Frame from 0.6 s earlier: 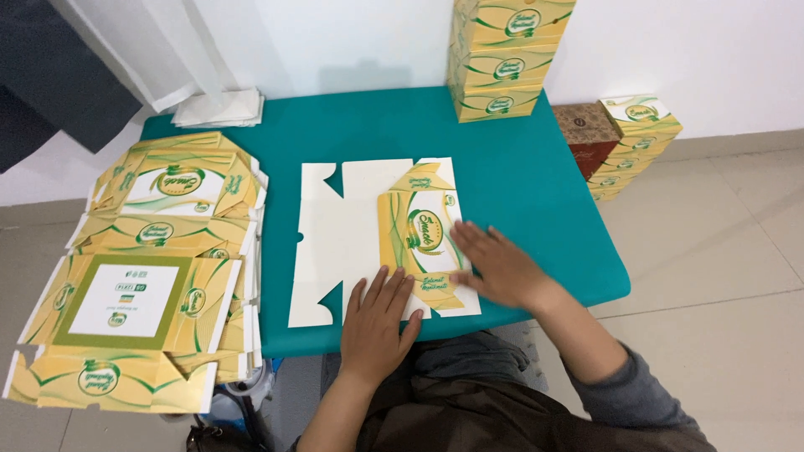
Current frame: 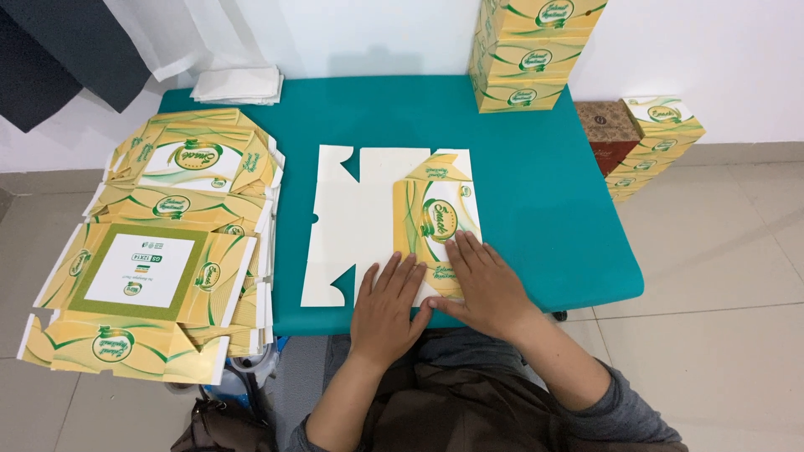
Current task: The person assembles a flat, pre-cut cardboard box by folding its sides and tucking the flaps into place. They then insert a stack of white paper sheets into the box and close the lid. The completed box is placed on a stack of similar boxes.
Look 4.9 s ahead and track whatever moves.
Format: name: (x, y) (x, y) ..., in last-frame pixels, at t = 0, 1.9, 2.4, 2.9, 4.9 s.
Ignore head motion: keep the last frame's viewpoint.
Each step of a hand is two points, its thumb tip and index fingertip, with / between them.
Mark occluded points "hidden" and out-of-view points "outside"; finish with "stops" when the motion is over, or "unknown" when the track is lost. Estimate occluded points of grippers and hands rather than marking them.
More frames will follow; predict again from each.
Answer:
yellow and white die-cut cardboard box blank: (394, 226) (442, 220) (441, 216) (431, 212) (379, 235)
right hand: (428, 304)/(447, 244) (537, 242)/(531, 258) (531, 240)/(529, 260) (514, 226)/(511, 201) (400, 322)/(393, 299)

